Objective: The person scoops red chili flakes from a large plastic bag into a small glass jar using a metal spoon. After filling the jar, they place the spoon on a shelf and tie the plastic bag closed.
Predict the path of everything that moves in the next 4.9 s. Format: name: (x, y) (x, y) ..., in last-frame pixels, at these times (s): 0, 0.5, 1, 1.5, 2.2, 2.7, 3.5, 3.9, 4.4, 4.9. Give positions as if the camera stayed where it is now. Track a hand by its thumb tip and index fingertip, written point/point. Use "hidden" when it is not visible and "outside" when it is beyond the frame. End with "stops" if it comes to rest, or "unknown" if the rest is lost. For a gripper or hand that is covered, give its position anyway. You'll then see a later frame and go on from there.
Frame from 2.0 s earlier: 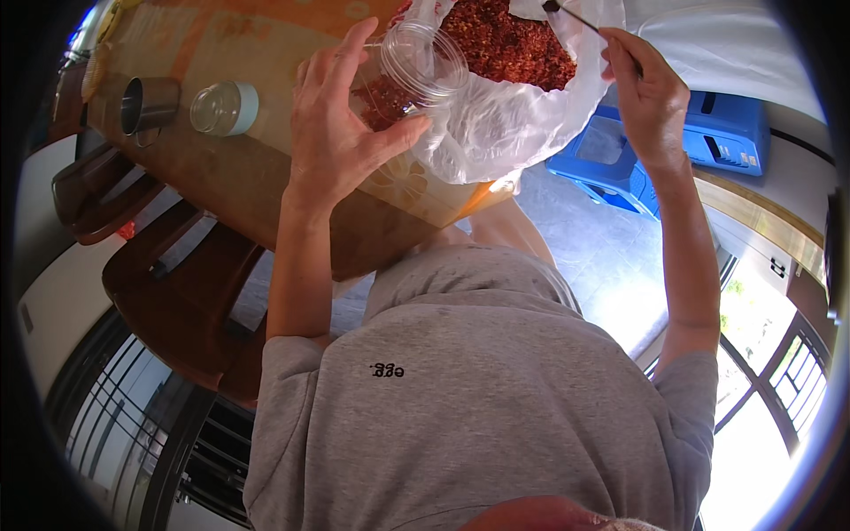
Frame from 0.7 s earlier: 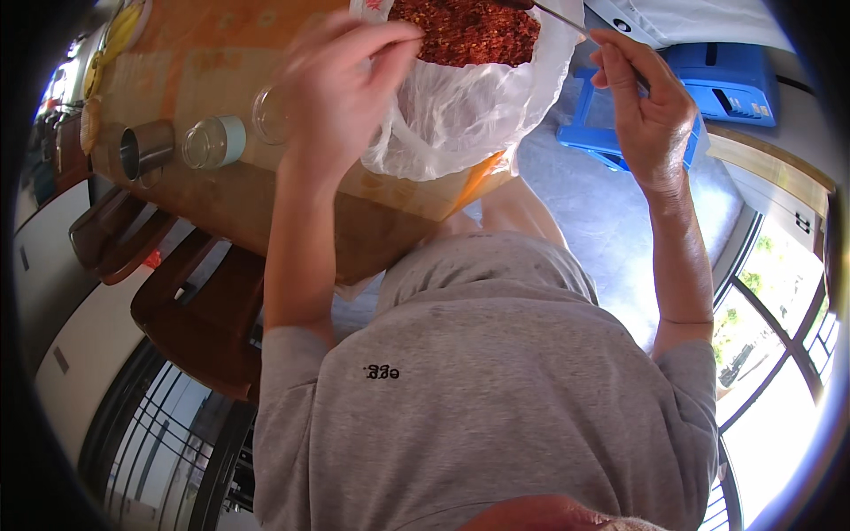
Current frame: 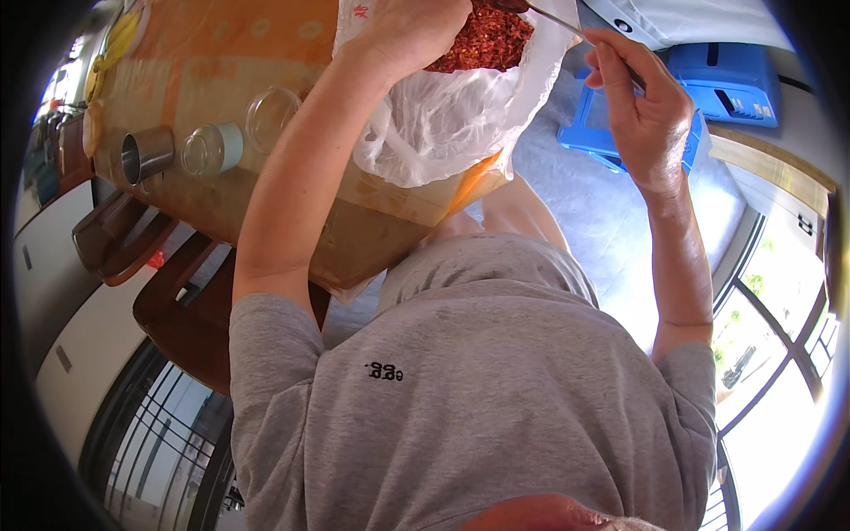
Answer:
metal spoon: (566, 25) (560, 25) (561, 24) (552, 27) outside outside (545, 60) (550, 58) (550, 53) (541, 40)
white plastic bag of chili flakes: (458, 82) (458, 84) (455, 85) (459, 75) (449, 37) (456, 42) (467, 41) (469, 38) (467, 65) (457, 84)
left hand: (456, 17)/(462, 11) (450, 22)/(453, 14) (443, 15)/(444, 8) (421, 21)/(420, 15) (399, 29)/(382, 7) outside (427, 58)/(443, 52) (431, 53)/(445, 48) (424, 40)/(425, 38) (409, 27)/(409, 26)
right hand: (600, 54)/(588, 31) (601, 56)/(590, 34) (603, 56)/(590, 34) (607, 53)/(595, 36) (564, 24)/(557, 7) (560, 12)/outside (601, 86)/(592, 76) (606, 85)/(597, 77) (608, 79)/(599, 62) (590, 61)/(582, 46)

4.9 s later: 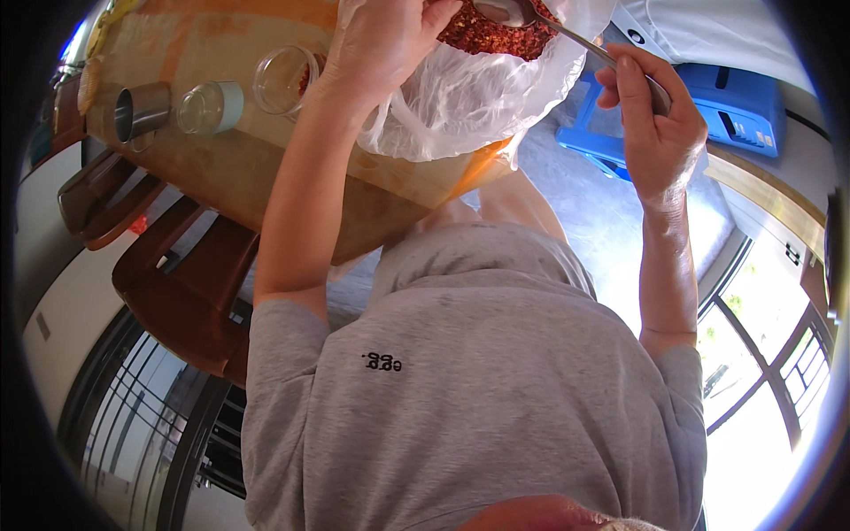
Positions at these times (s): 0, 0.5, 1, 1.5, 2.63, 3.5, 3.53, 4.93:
clear open jar: (288, 81) (288, 81) (288, 81) (288, 81) (241, 87) (365, 62) stops
metal spoon: (574, 37) (554, 19) (560, 24) (523, 31) (526, 38) (562, 28) (563, 28) hidden
white plastic bag of chili flakes: (481, 66) (475, 65) (480, 61) (476, 64) (445, 59) stops
left hand: (441, 3)/(441, 2) (417, 46)/(431, 23) (438, 82)/(453, 75) (433, 111)/(466, 86) (281, 105)/(218, 78) (364, 105)/(321, 25) (365, 104)/(323, 22) (380, 116)/(333, 32)
right hand: (620, 65)/(613, 49) (604, 43)/(591, 24) (610, 49)/(600, 32) (573, 54)/(565, 32) (580, 37)/(556, 33) (641, 42)/(612, 30) (643, 42)/(614, 30) outside

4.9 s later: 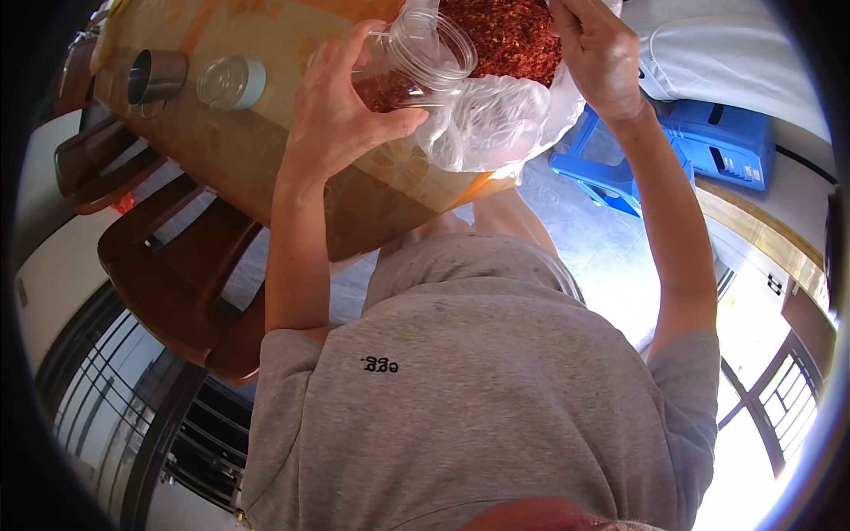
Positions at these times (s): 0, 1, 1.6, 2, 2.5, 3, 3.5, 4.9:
metal spoon: hidden (562, 39) (539, 65) (574, 52) (568, 3) (581, 32) (567, 49) (571, 50)
right hand: (565, 6)/outside (620, 38)/(596, 34) (619, 83)/(593, 64) (640, 100)/(626, 78) (599, 23)/(586, 6) (605, 37)/(592, 28) (619, 52)/(598, 49) (641, 112)/(628, 90)

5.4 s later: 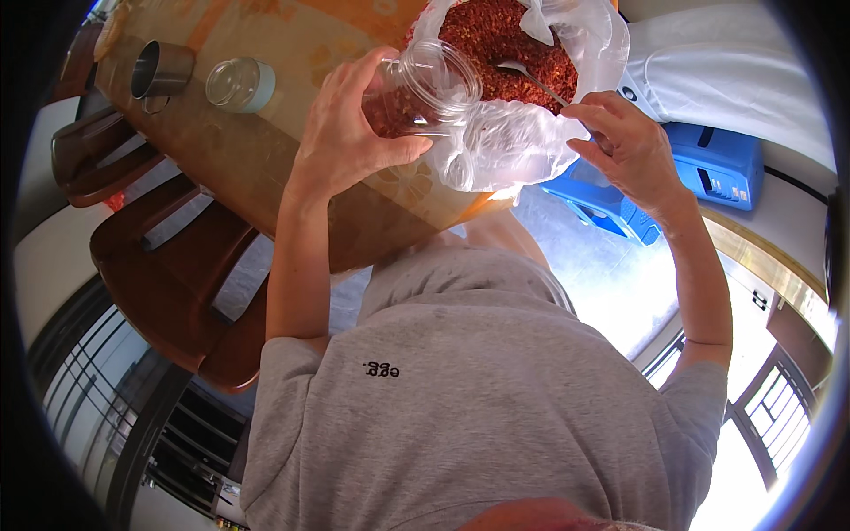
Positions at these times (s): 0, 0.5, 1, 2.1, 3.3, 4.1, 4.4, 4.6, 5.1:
clear open jar: (420, 92) (331, 74) (361, 66) (361, 66) (361, 66) (337, 74) (307, 67) (322, 10) (407, 51)
metal spoon: (547, 90) (542, 87) (547, 91) (559, 61) (589, 33) (553, 23) (537, 39) (549, 40) (562, 56)
white plastic bag of chili flakes: (518, 85) (518, 85) (518, 85) (518, 55) (502, 73) stops
left hand: (419, 141)/(396, 58) (357, 106)/(307, 58) (340, 68)/(353, 9) outside outside (361, 105)/(295, 71) (335, 91)/(288, 59) (356, 45)/outside (406, 100)/(363, 17)
right hand: (579, 139)/(570, 113) (571, 127)/(563, 103) (568, 127)/(566, 110) (593, 86)/(592, 73) (613, 55)/(612, 45) (571, 35)/(569, 27) (561, 45)/(558, 43) (567, 36)/(559, 38) (616, 64)/(600, 62)

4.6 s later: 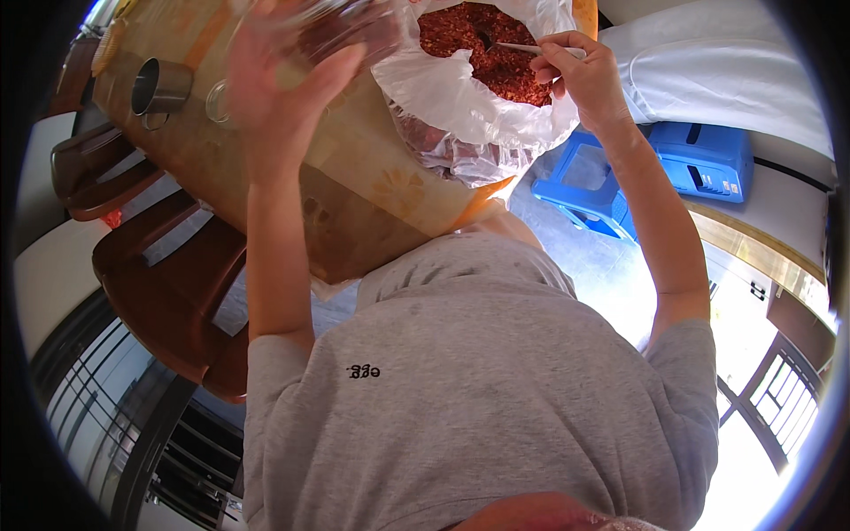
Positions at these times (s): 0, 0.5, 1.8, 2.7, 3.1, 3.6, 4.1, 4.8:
clear open jar: (325, 27) (399, 63) (397, 65) (395, 73) (386, 77) (397, 70) (411, 62) (364, 89)
metal spoon: (527, 48) (539, 61) (543, 38) (580, 71) (546, 76) (574, 73) (510, 66) (543, 46)
left hand: (357, 57)/(302, 5) (400, 108)/(360, 33) (394, 112)/(361, 39) (392, 124)/(359, 44) (381, 128)/(349, 48) (391, 117)/(360, 40) (403, 107)/(375, 33) (360, 140)/(338, 58)
right hand: (544, 43)/(536, 45) (589, 64)/(575, 64) (569, 61)/(561, 45) (606, 69)/(597, 65) (588, 83)/(575, 80) (633, 94)/(616, 86) (569, 101)/(554, 81) (565, 61)/(559, 57)

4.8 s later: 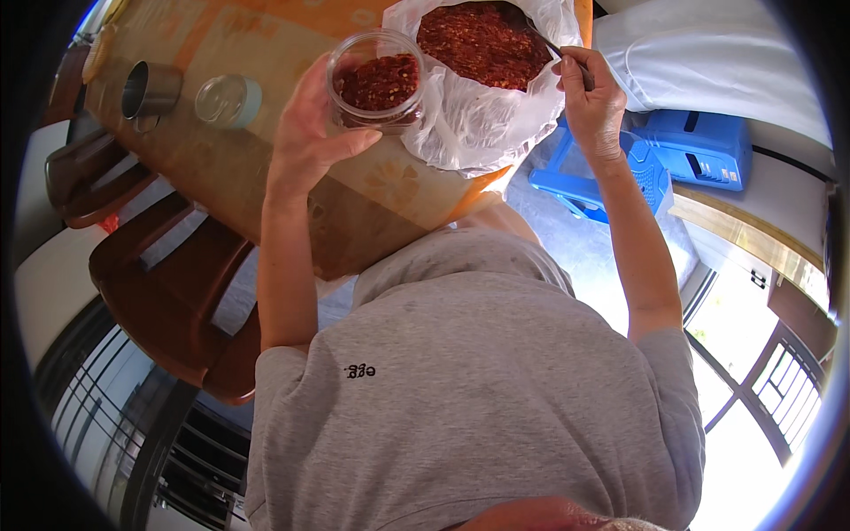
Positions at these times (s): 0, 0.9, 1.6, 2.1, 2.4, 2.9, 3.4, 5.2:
clear open jar: (377, 85) (390, 68) (410, 60) (341, 82) (310, 109) (324, 109) stops
metal spoon: (547, 44) (550, 63) (539, 63) (578, 96) (580, 89) (580, 82) (596, 54) (523, 75)
white plastic bag of chili flakes: (482, 76) (482, 76) (482, 76) (482, 76) (482, 76) (499, 71) (551, 53) (476, 74)
left hand: (377, 134)/(352, 54) (385, 117)/(358, 42) (406, 108)/(384, 37) (349, 124)/(315, 65) (336, 140)/(289, 98) (447, 121)/(475, 80) (497, 34)/(508, 33) (400, 146)/(398, 114)
right hand: (568, 58)/(562, 54) (605, 81)/(593, 75) (599, 114)/(594, 95) (603, 111)/(599, 101) (612, 104)/(606, 97) (608, 97)/(601, 89) (616, 65)/(608, 58) (557, 61)/(542, 64)

